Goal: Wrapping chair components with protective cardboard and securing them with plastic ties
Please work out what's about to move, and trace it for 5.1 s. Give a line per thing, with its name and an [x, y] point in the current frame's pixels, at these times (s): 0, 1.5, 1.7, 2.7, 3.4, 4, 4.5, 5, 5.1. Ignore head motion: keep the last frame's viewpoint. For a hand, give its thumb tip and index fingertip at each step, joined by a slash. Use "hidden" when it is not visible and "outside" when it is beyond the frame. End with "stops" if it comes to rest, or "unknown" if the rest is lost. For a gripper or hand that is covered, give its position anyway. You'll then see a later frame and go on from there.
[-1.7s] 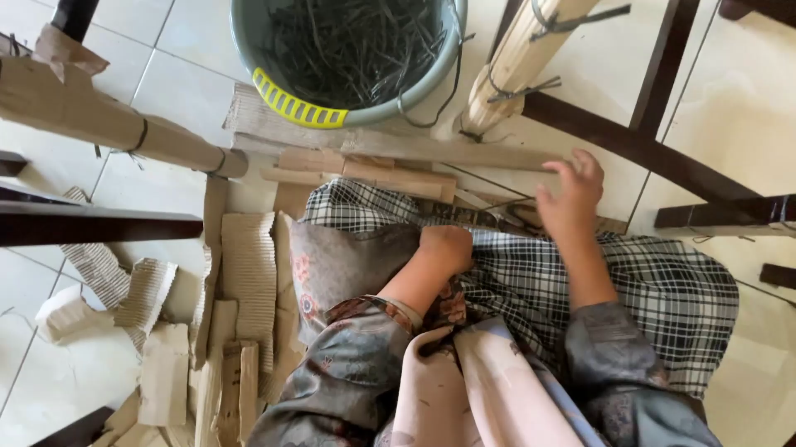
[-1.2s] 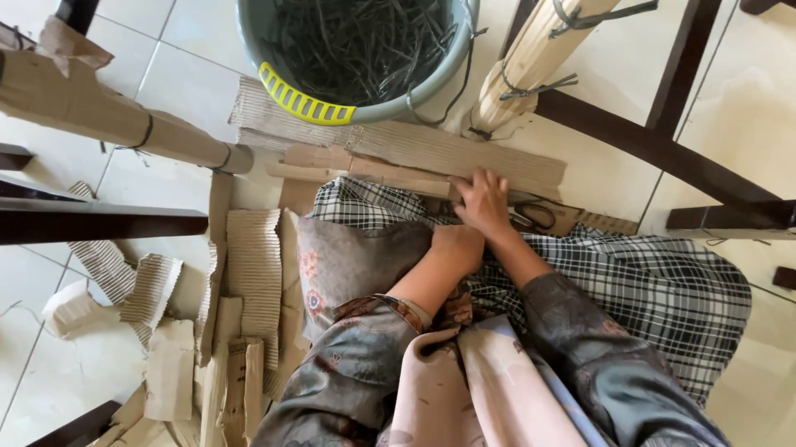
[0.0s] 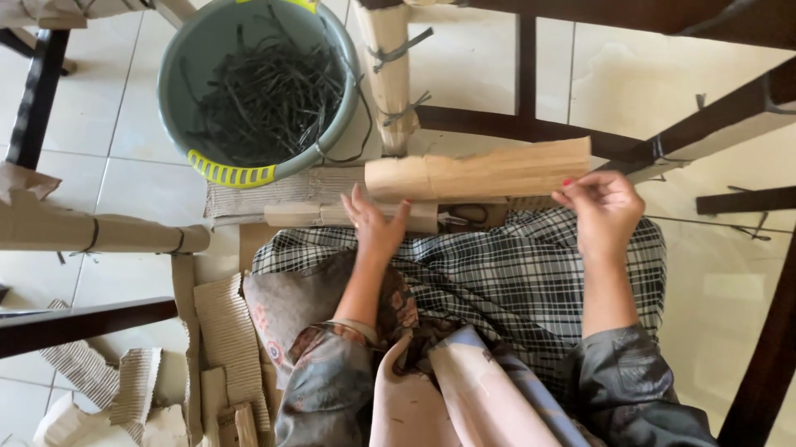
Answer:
smooth brown cardboard piece: [479, 173] [536, 139] [535, 136] stops
black plastic tie: hidden hidden hidden hidden hidden hidden hidden [299, 117] [319, 130]
left hand: [413, 208]/[360, 187] [443, 144]/[424, 134] [442, 156]/[418, 125] [426, 254]/[427, 231] [366, 196]/[360, 198] [367, 187]/[353, 176] [333, 170]/[325, 147] [366, 161]/[352, 142] [370, 165]/[357, 141]
right hand: [563, 180]/[580, 183] [506, 168]/[508, 130] [494, 158]/[501, 121] [475, 176]/[471, 155] [338, 176]/[340, 162] [301, 133]/[289, 129] [317, 154]/[299, 151] [320, 127]/[304, 120] [338, 133]/[325, 126]

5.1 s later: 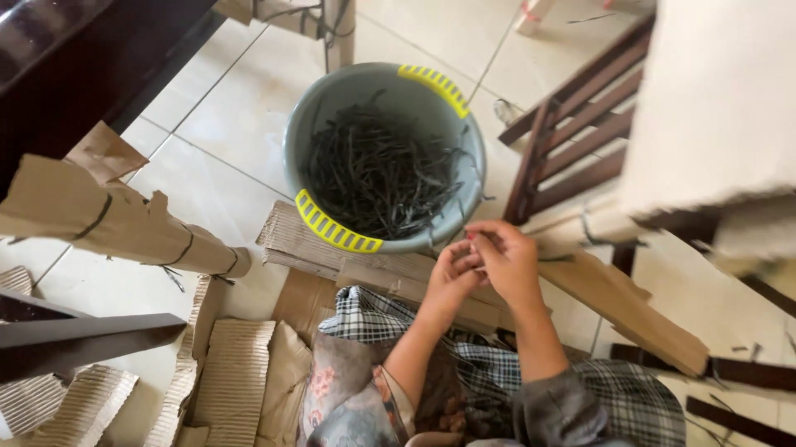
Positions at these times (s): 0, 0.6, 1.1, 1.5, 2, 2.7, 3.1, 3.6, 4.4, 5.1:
black plastic tie: [458, 228] [537, 330] [627, 367] [599, 317] [600, 307] [614, 299] [605, 291] [610, 286] [674, 315] [625, 309]
black plastic tie: hidden hidden hidden hidden hidden hidden [632, 316] [616, 324] [561, 337] [462, 304]
left hand: [481, 273]/[472, 244] [532, 317]/[536, 318] [599, 386]/[603, 383] [573, 340]/[564, 327] [589, 335]/[588, 311] [597, 310]/[598, 296] [576, 294]/[579, 292] [567, 290]/[566, 290] [550, 317]/[552, 317] [557, 343]/[558, 305]
right hand: [474, 239]/[467, 229] [549, 365]/[552, 346] [617, 369]/[609, 369] [608, 302]/[618, 304] [610, 286]/[616, 288] [617, 299]/[618, 295] [620, 295]/[622, 286] [619, 304]/[615, 294] [701, 311]/[684, 316] [626, 298]/[621, 293]

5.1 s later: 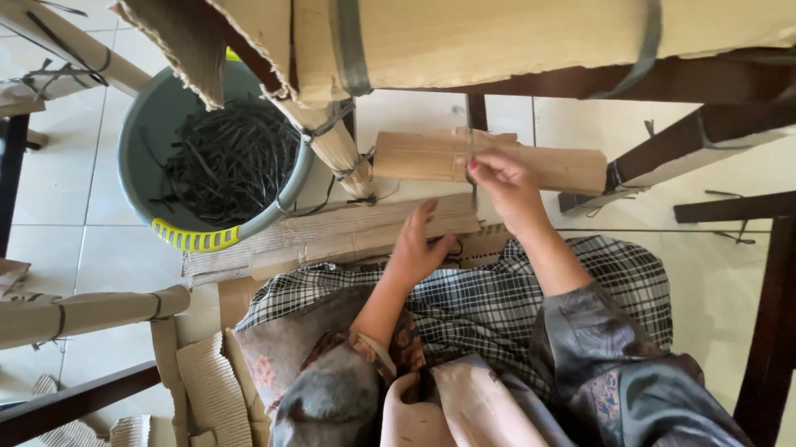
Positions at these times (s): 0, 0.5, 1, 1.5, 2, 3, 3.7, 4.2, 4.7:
smooth brown cardboard piece: [490, 160] [490, 160] [498, 164] [497, 173] [495, 172] [492, 180] [488, 181] [491, 174] [491, 174]
black plastic tie: [473, 171] [459, 163] [462, 162] [462, 175] [459, 190] [458, 182] [454, 188] [473, 191] [471, 187]
black plastic tie: [359, 243] [330, 247] stops
left hand: [454, 236]/[437, 198] [477, 207]/[479, 203] [469, 185]/[489, 198] [464, 209]/[466, 210] [455, 203]/[425, 187] [455, 221]/[455, 224] [453, 232]/[456, 230] [469, 186]/[472, 190] [464, 185]/[464, 161]
right hand: [466, 160]/[462, 157] [452, 163]/[454, 158] [462, 164]/[454, 149] [445, 188]/[452, 168] [440, 188]/[459, 172] [466, 195]/[450, 182] [458, 189]/[449, 189] [461, 199]/[461, 202] [455, 201]/[456, 201]

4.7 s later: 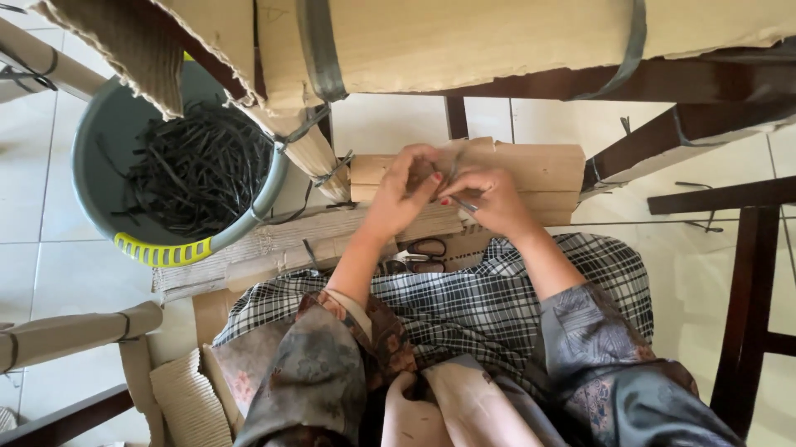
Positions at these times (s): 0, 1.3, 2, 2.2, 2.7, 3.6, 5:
black plastic tie: [451, 184] [448, 187] [448, 179] [445, 152] [474, 162] [440, 159] [444, 169]
left hand: [445, 181]/[443, 157] [441, 190]/[430, 192] [423, 148]/[425, 152] [424, 146]/[430, 151] [470, 167]/[477, 153] [464, 186]/[430, 146] [433, 198]/[432, 195]
right hand: [436, 199]/[437, 199] [465, 192]/[458, 192] [453, 197]/[459, 196] [490, 171]/[482, 177] [477, 151]/[476, 154] [450, 164]/[449, 159] [467, 160]/[469, 158]

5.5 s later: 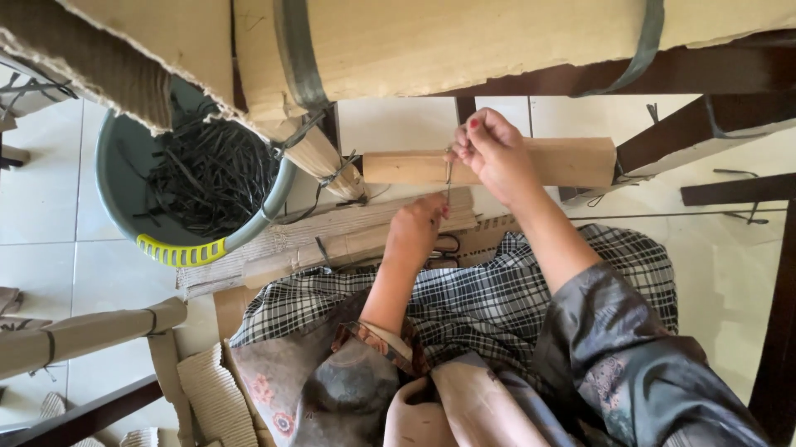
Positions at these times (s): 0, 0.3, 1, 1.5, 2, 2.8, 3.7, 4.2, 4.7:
black plastic tie: [449, 168] [449, 165] [452, 151] [449, 148] [428, 157] [439, 160] [443, 173] [449, 169] [416, 157]
left hand: [435, 216]/[444, 217] [442, 217]/[448, 223] [445, 154]/[447, 151] [457, 159]/[456, 154] [446, 165]/[440, 150] [450, 173]/[419, 133] [445, 172]/[444, 165] [441, 196]/[436, 200] [390, 296]/[388, 290]
right hand: [471, 124]/[472, 136] [461, 106]/[462, 118] [457, 109]/[455, 120] [453, 162]/[458, 169] [447, 167]/[430, 145] [444, 157]/[441, 158] [444, 169]/[443, 163] [463, 141]/[464, 140] [449, 232]/[446, 227]

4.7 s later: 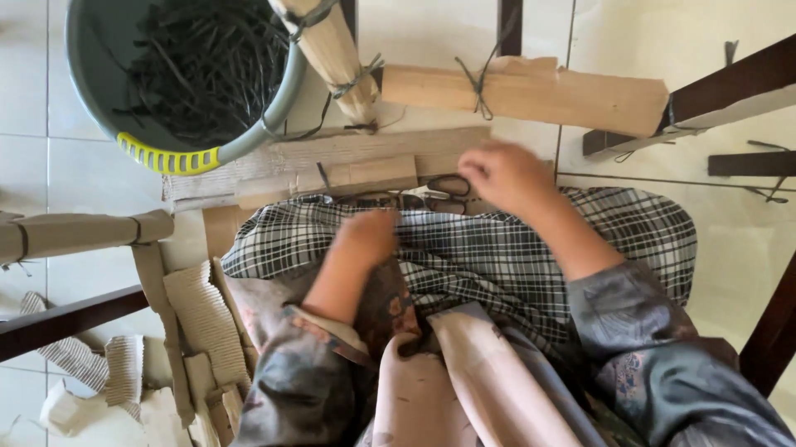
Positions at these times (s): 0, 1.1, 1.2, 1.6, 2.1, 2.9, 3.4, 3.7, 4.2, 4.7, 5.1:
black plastic tie: [323, 176] [323, 176] [332, 175] [436, 170] [420, 112] [404, 100] [403, 103] [404, 104] [399, 106] [404, 105] [404, 99]
left hand: [389, 237]/[387, 230] [449, 259]/[445, 269] [449, 262]/[443, 271] [431, 217]/[423, 213] [423, 136]/[434, 133] [408, 134]/[398, 126] [419, 144]/[396, 121] [418, 144]/[393, 119] [422, 142]/[393, 119] [432, 127]/[416, 113] [430, 125]/[437, 124]
right hand: [463, 175]/[459, 169] [366, 199]/[359, 184] [364, 187]/[362, 183] [424, 144]/[433, 130] [432, 76]/[447, 71] [407, 55]/[426, 92] [408, 78]/[420, 80] [407, 71]/[425, 78] [406, 72]/[425, 81] [412, 68]/[430, 68] [415, 73]/[433, 77]

